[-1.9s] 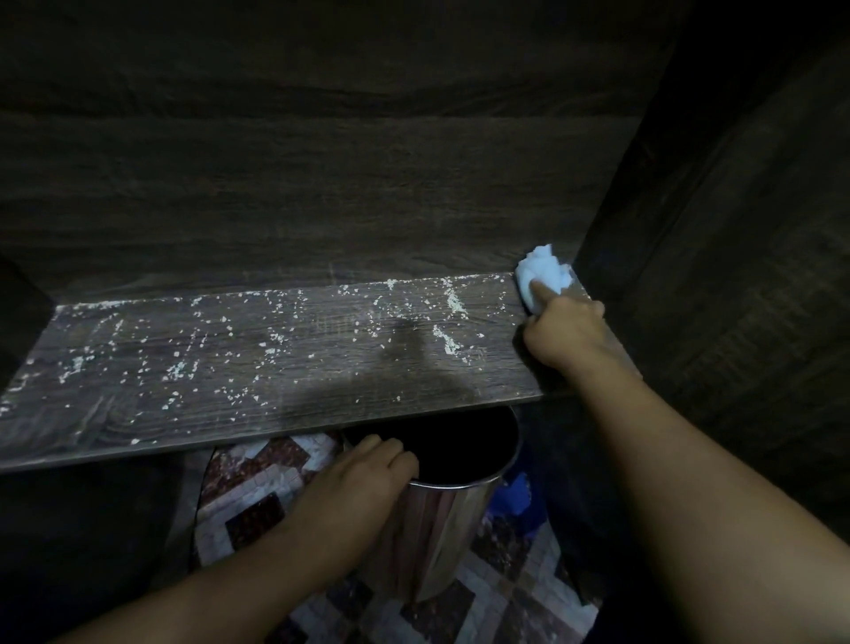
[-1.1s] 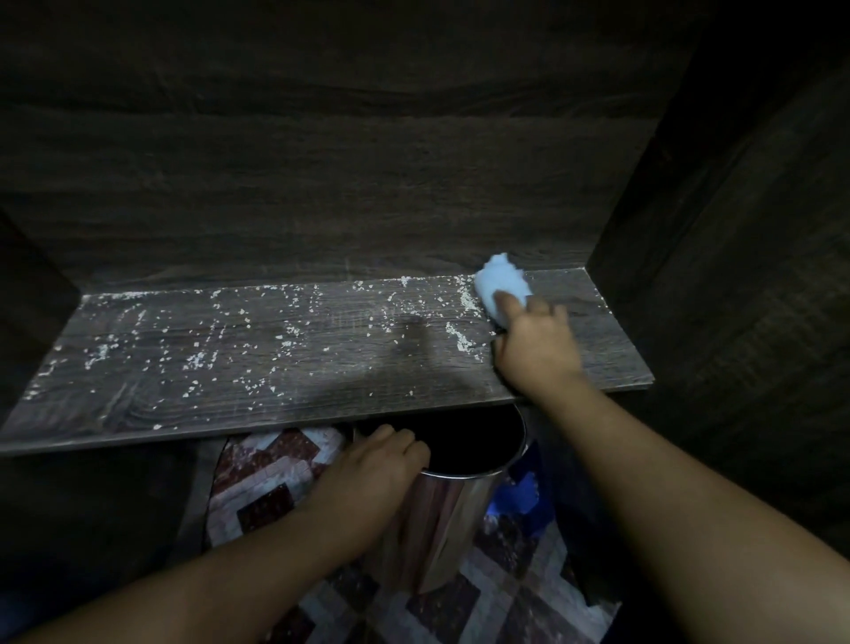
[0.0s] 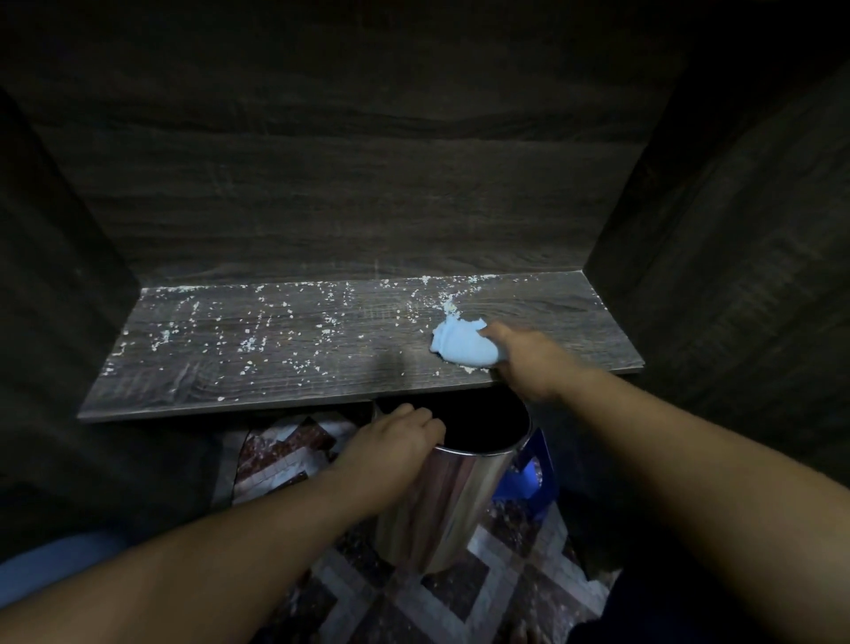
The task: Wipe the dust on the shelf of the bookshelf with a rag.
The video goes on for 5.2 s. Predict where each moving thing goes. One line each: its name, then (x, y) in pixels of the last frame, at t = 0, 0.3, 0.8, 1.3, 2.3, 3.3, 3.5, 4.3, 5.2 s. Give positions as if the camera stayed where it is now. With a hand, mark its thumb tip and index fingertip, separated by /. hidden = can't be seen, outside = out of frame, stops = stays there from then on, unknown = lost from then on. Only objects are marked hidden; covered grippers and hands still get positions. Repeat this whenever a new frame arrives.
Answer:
light blue rag: (466, 343) (493, 345) (457, 337) (444, 374) (451, 354) (433, 360) (438, 377) (437, 317) (447, 344)
wood-patterned trash can: (449, 473) (449, 469) (445, 471) (434, 482) (438, 481) (430, 482) (426, 480) (431, 478) (430, 485)
left hand: (418, 444)/(436, 435) (417, 438)/(436, 427) (419, 437)/(436, 430) (395, 493)/(412, 471) (410, 469)/(424, 452) (399, 489)/(415, 468) (388, 498)/(410, 472) (404, 459)/(427, 442) (403, 457)/(424, 447)
right hand: (498, 359)/(480, 324) (521, 367)/(509, 330) (486, 357)/(468, 318) (482, 397)/(450, 351) (479, 371)/(455, 331) (465, 376)/(439, 340) (472, 383)/(438, 357) (464, 348)/(443, 306) (486, 375)/(457, 331)

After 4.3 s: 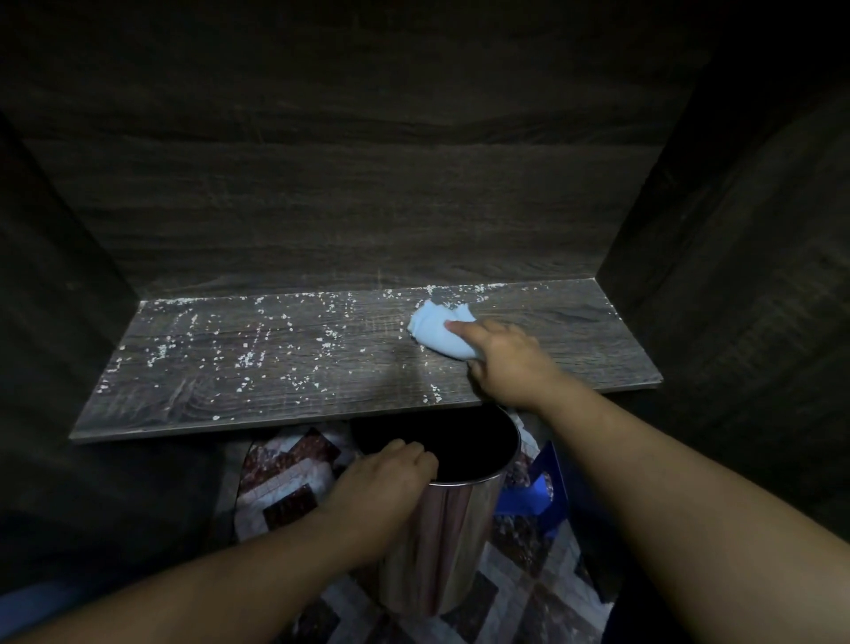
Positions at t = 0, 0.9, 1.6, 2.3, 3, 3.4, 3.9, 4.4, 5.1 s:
light blue rag: (442, 329) (453, 359) (481, 353) (443, 353) (615, 287) (577, 293) (559, 257) (596, 276) (524, 255)
wood-patterned trash can: (436, 502) (434, 510) (433, 506) (432, 517) (450, 507) (447, 505) (453, 501) (440, 489) (438, 494)
left hand: (407, 482)/(431, 464) (406, 480)/(428, 469) (403, 474)/(429, 462) (409, 518)/(413, 522) (411, 525)/(422, 512) (400, 545)/(422, 515) (407, 530)/(428, 506) (403, 508)/(422, 483) (396, 517)/(422, 493)
right hand: (471, 362)/(449, 318) (494, 391)/(463, 345) (508, 387)/(488, 319) (468, 375)/(445, 325) (602, 318)/(612, 281) (560, 332)/(569, 287) (551, 299)/(545, 260) (572, 314)/(574, 283) (521, 292)/(514, 258)

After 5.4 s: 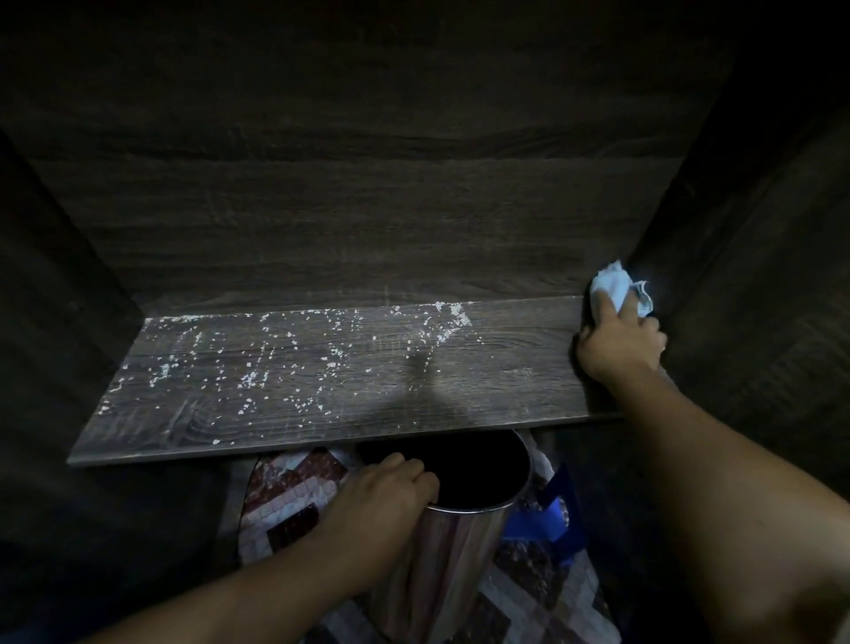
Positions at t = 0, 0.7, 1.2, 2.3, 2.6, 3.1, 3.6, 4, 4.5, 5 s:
light blue rag: (619, 291) (495, 287) (465, 339) (431, 333) (418, 359) (451, 384) (459, 379) (445, 380) (443, 399) (408, 408)
wood-patterned trash can: (440, 527) (432, 533) (415, 541) (398, 548) (404, 557) (421, 571) (413, 562) (425, 560) (420, 573) (429, 573)
left hand: (393, 547)/(422, 522) (393, 546)/(414, 525) (388, 495)/(414, 480) (375, 497)/(399, 484) (382, 509)/(405, 494) (390, 520)/(412, 503) (395, 535)/(408, 528) (408, 532)/(419, 526) (403, 544)/(424, 534) (403, 542)/(424, 533)
right hand: (588, 330)/(605, 292) (492, 333)/(520, 258) (474, 362)/(476, 321) (452, 349)/(444, 326) (441, 374)/(427, 355) (468, 402)/(451, 381) (482, 403)/(467, 365) (465, 403)/(453, 362) (465, 414)/(437, 386) (446, 433)/(410, 387)

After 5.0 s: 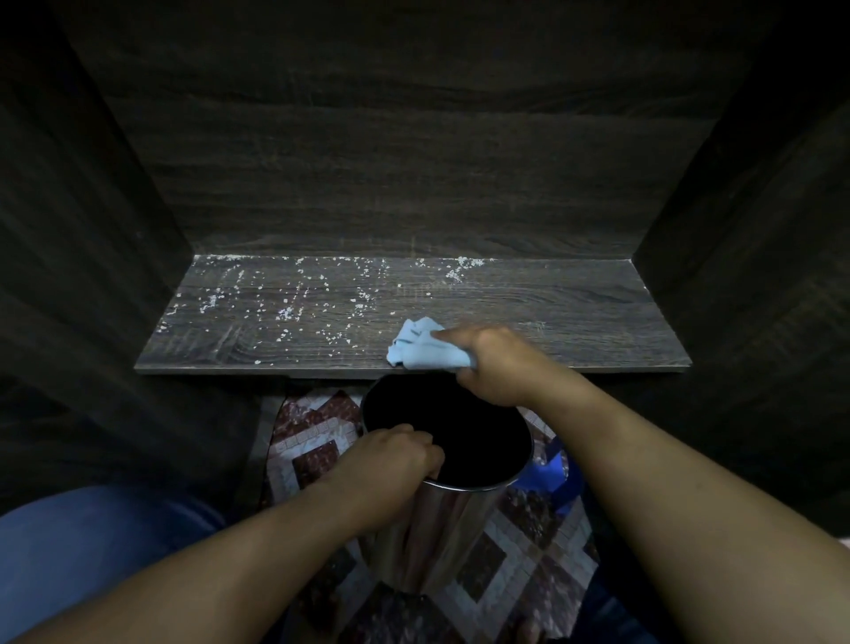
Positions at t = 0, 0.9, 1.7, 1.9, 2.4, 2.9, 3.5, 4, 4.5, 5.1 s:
light blue rag: (428, 347) (430, 346) (415, 295) (415, 319) (432, 349) (435, 309) (444, 354) (628, 267) (476, 304) (571, 240)
wood-patterned trash can: (437, 485) (422, 482) (411, 475) (409, 479) (412, 484) (414, 484) (430, 479) (435, 470) (434, 462) (424, 455)
left hand: (417, 457)/(435, 454) (405, 453)/(425, 449) (400, 445)/(423, 437) (396, 444)/(419, 438) (396, 450)/(420, 441) (403, 446)/(423, 440) (420, 446)/(438, 437) (424, 439)/(441, 430) (417, 438)/(438, 426) (415, 421)/(432, 414)
right hand: (461, 371)/(430, 329) (469, 368)/(435, 332) (457, 319)/(426, 289) (459, 334)/(423, 315) (477, 354)/(438, 332) (470, 329)/(457, 293) (471, 372)/(464, 350) (635, 294)/(648, 276) (484, 333)/(486, 303) (576, 281)/(587, 248)

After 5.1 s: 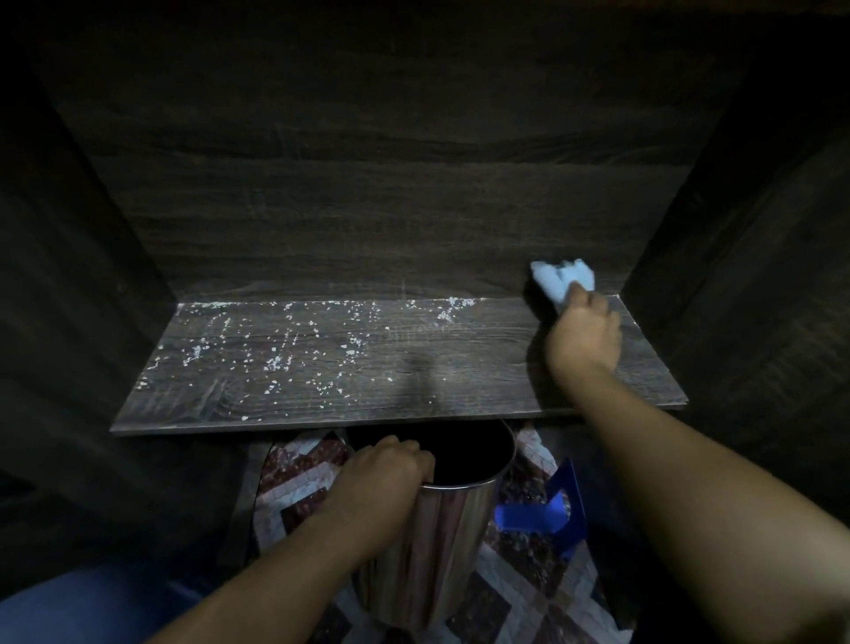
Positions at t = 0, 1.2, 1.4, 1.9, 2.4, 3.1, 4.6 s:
light blue rag: (563, 281) (425, 279) (422, 302) (428, 327) (458, 318) (437, 355) (442, 376)
wood-patterned trash can: (426, 514) (416, 514) (419, 514) (420, 518) (419, 529) (422, 532) (417, 528)
right hand: (571, 321)/(579, 288) (462, 288)/(450, 271) (458, 306)/(438, 289) (462, 335)/(441, 322) (498, 330)/(477, 307) (465, 374)/(451, 348) (480, 388)/(460, 358)

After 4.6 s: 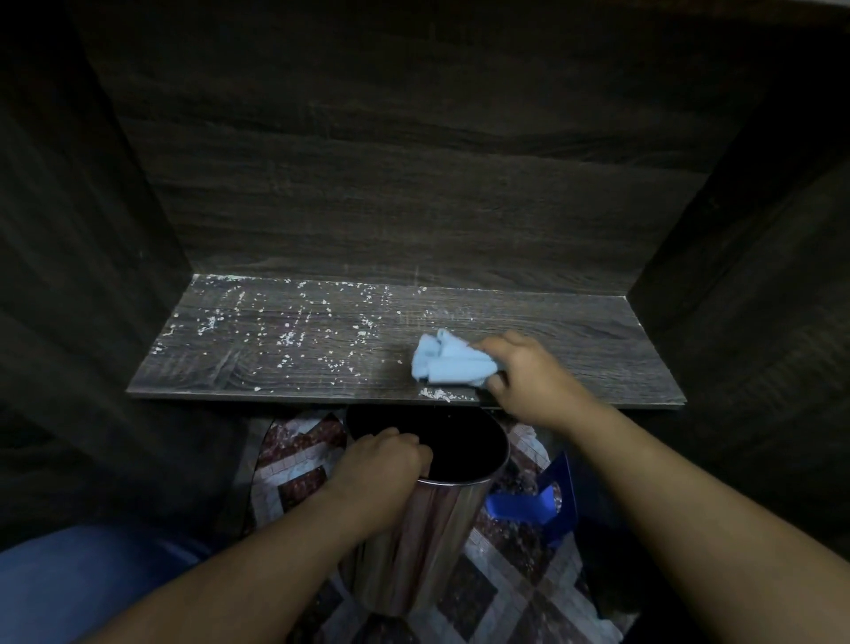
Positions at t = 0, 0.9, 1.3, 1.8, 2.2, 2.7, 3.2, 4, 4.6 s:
light blue rag: (450, 361) (451, 356) (488, 309) (428, 355) (445, 381) (429, 398) (432, 376) (607, 315) (490, 342)
wood-patterned trash can: (418, 503) (416, 507) (412, 510) (417, 512) (413, 516) (418, 514) (415, 514) (441, 511) (446, 499)
left hand: (409, 463)/(425, 454) (402, 471)/(421, 462) (402, 472)/(416, 463) (399, 477)/(420, 470) (395, 484)/(416, 472) (402, 477)/(420, 467) (403, 477)/(420, 466) (428, 476)/(443, 467) (431, 470)/(444, 464)
right hand: (486, 374)/(468, 345) (484, 374)/(477, 355) (509, 338)/(508, 306) (465, 376)/(441, 344) (485, 388)/(456, 375) (468, 406)/(443, 387) (473, 397)/(459, 367) (618, 352)/(632, 323) (495, 380)/(497, 338)

